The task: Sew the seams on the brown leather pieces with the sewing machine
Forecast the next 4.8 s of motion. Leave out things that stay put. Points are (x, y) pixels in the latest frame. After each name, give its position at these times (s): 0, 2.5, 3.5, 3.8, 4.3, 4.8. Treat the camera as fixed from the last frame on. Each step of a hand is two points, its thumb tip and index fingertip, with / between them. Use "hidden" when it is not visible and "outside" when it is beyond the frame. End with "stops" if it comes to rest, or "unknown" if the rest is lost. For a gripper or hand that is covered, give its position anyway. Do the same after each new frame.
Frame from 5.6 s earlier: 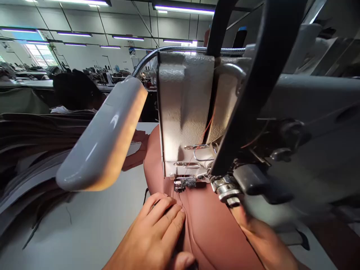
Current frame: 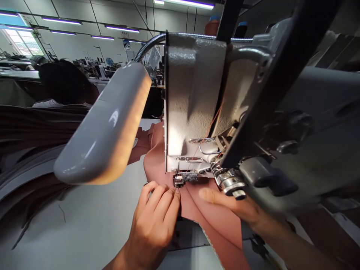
brown leather piece: (194, 199) (188, 187) (189, 188) (189, 186) stops
left hand: (176, 202)/(181, 195) (162, 193)/(177, 188) (158, 195)/(175, 192) stops

